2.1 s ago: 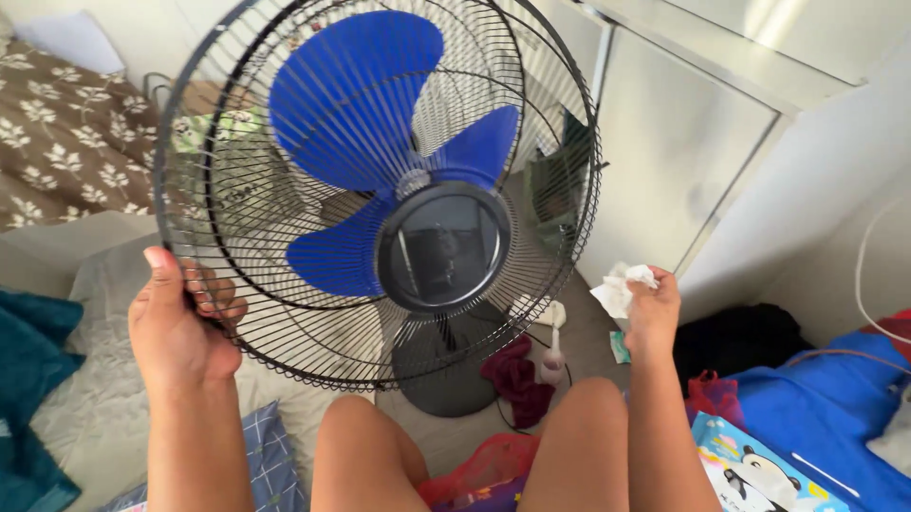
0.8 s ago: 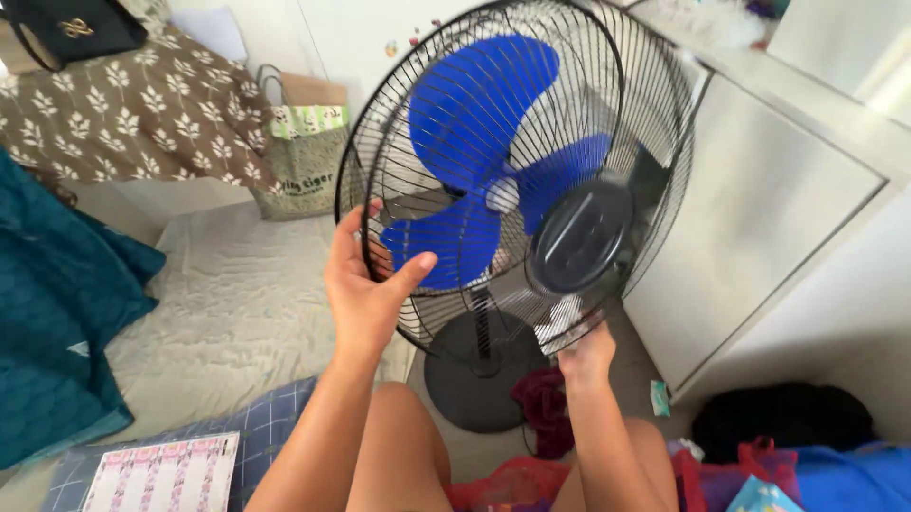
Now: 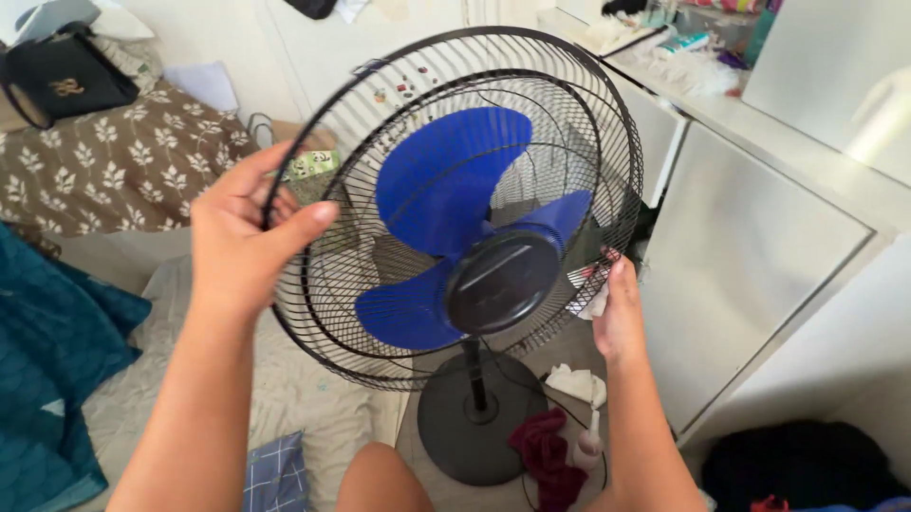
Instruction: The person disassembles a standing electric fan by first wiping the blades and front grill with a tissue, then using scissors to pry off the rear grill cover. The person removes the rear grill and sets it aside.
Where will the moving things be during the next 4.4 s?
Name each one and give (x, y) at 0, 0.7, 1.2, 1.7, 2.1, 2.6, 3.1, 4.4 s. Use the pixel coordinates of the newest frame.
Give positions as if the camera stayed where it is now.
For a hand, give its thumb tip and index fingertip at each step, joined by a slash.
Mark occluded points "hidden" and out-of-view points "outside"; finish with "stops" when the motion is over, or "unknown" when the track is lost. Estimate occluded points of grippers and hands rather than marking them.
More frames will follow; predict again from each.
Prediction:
black wire front fan grill: (484, 249) (479, 245) (497, 236) (498, 244) (462, 265) (463, 274) (513, 264) (572, 225)
crumpled white tissue: (589, 292) (591, 300) (588, 301) (590, 299) (595, 301) (617, 293) (616, 313) (567, 345)
left hand: (332, 212)/(302, 147) (324, 191)/(304, 135) (336, 129)/(314, 104) (331, 166)/(307, 148) (284, 178)/(265, 167) (236, 164)/(226, 196) (257, 159)/(266, 182) (307, 296)/(316, 293)
right hand: (621, 263)/(602, 249) (622, 269)/(608, 256) (632, 265)/(608, 254) (631, 261)/(605, 252) (642, 265)/(604, 247) (664, 250)/(642, 257) (656, 260)/(645, 284) (616, 315)/(597, 316)

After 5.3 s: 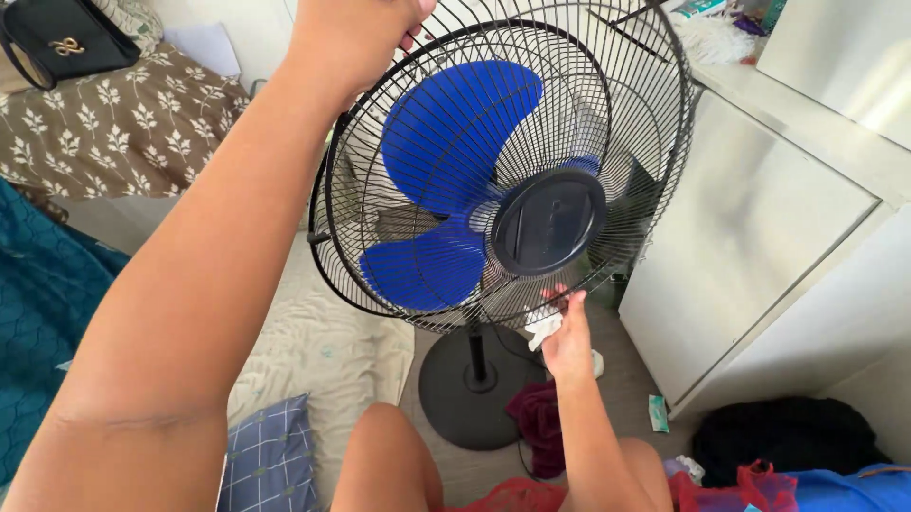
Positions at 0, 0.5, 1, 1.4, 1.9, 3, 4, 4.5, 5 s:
black wire front fan grill: (534, 192) (513, 210) (501, 213) (499, 222) (523, 218) (560, 183) (629, 197) (537, 295) (605, 304)
crumpled white tissue: (542, 327) (515, 340) (496, 346) (487, 350) (507, 338) (543, 313) (585, 329) (581, 330) (577, 330)
left hand: (426, 0)/(420, 16) (446, 20)/(435, 20) (419, 37)/(429, 20) (431, 49)/(442, 38) (435, 49)/(444, 58) (380, 79)/(382, 61) (314, 250)/(303, 222) unknown
right hand: (584, 294)/(560, 289) (549, 304)/(524, 300) (532, 308)/(508, 300) (523, 309)/(496, 309) (554, 303)/(526, 283) (591, 276)/(565, 253) (673, 299)/(617, 305) (648, 306)/(610, 315) (613, 339)/(640, 327)

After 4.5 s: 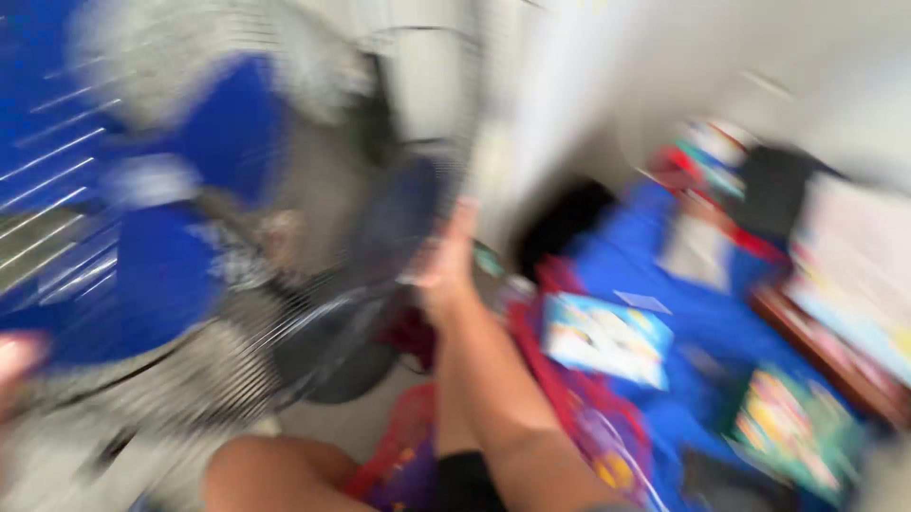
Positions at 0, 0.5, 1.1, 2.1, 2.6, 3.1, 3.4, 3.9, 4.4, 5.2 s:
black wire front fan grill: (370, 242) (425, 229) (433, 234) (416, 398) stops
crumpled white tissue: (434, 250) (433, 251) (465, 300) stops
black-handled scissors: hidden outside hidden hidden (417, 330) (398, 325) (433, 325) (428, 326) (429, 326) (423, 347)
right hand: (470, 211)/(442, 233) (458, 250)/(476, 228) outside (846, 389)/outside (442, 351)/(436, 302) (435, 335)/(406, 304) (455, 328)/(454, 312) (446, 319)/(443, 318) (445, 314)/(446, 315) (431, 329)/(439, 329)

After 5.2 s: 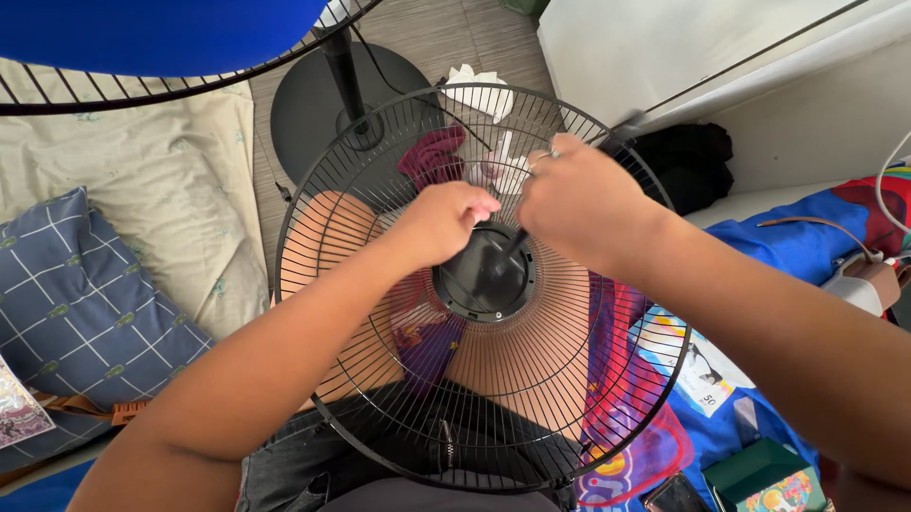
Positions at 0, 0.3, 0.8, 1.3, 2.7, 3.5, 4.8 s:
black-handled scissors: (521, 236) (563, 176) (567, 178) (577, 211) (547, 202) (545, 240) (536, 240)
left hand: (481, 209)/(496, 206) (490, 209)/(500, 168) (512, 222)/(524, 208) (541, 220)/(536, 216) (513, 235)/(515, 231) (517, 245)/(530, 237) (516, 244)/(526, 242)
right hand: (557, 225)/(565, 229) (554, 226)/(548, 219) (559, 234)/(532, 221) (595, 232)/(604, 230) (537, 222)/(540, 202) (556, 246)/(543, 246) (559, 255)/(526, 241)

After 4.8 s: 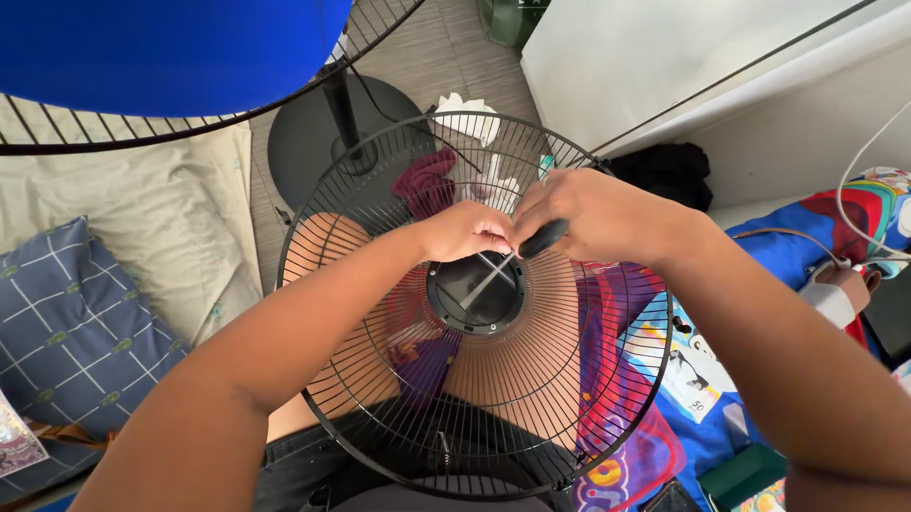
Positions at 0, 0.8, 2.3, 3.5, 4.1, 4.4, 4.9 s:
black-handled scissors: (524, 247) (527, 233) (518, 262) (536, 236) (518, 258) (487, 231) (531, 197)
left hand: (507, 253)/(517, 250) (509, 246)/(513, 241) (501, 250)/(511, 242) (511, 243)/(524, 239) (477, 207)/(488, 210) (457, 179)/(467, 184) (503, 248)/(512, 251)
right hand: (546, 261)/(515, 249) (542, 234)/(548, 217) (563, 252)/(532, 250) (554, 202)/(588, 206) (560, 247)/(557, 217) (550, 273)/(529, 237) (534, 296)/(531, 286)

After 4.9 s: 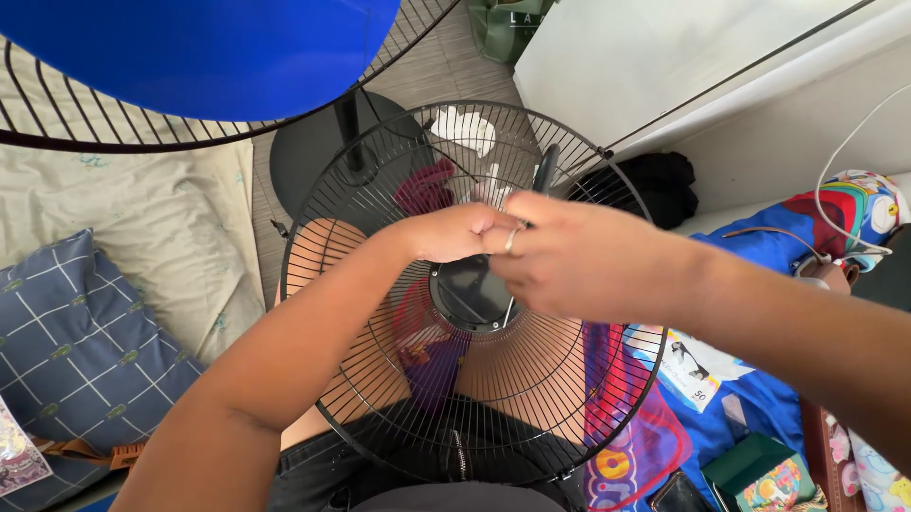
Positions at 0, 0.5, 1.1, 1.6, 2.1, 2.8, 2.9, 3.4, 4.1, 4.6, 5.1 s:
black-handled scissors: (538, 192) (532, 235) (525, 226) (522, 247) (543, 214) (512, 257) (507, 256) (482, 252) (506, 257) (544, 228) (486, 253)
left hand: (506, 247)/(515, 250) (516, 251)/(520, 237) (504, 243)/(516, 239) (533, 225)/(542, 215) (543, 235)/(526, 218) (531, 248)/(524, 234) (493, 238)/(506, 232) (527, 228)/(533, 223) (505, 225)/(531, 196) (543, 244)/(543, 217) (507, 242)/(522, 235)
right hand: (544, 286)/(540, 277) (576, 248)/(580, 220) (551, 194)/(582, 198) (556, 230)/(555, 197) (532, 228)/(555, 180) (544, 243)/(528, 224) (552, 251)/(536, 242) (528, 214)/(538, 172) (574, 267)/(549, 261) (572, 250)/(551, 196) (554, 238)/(511, 220)

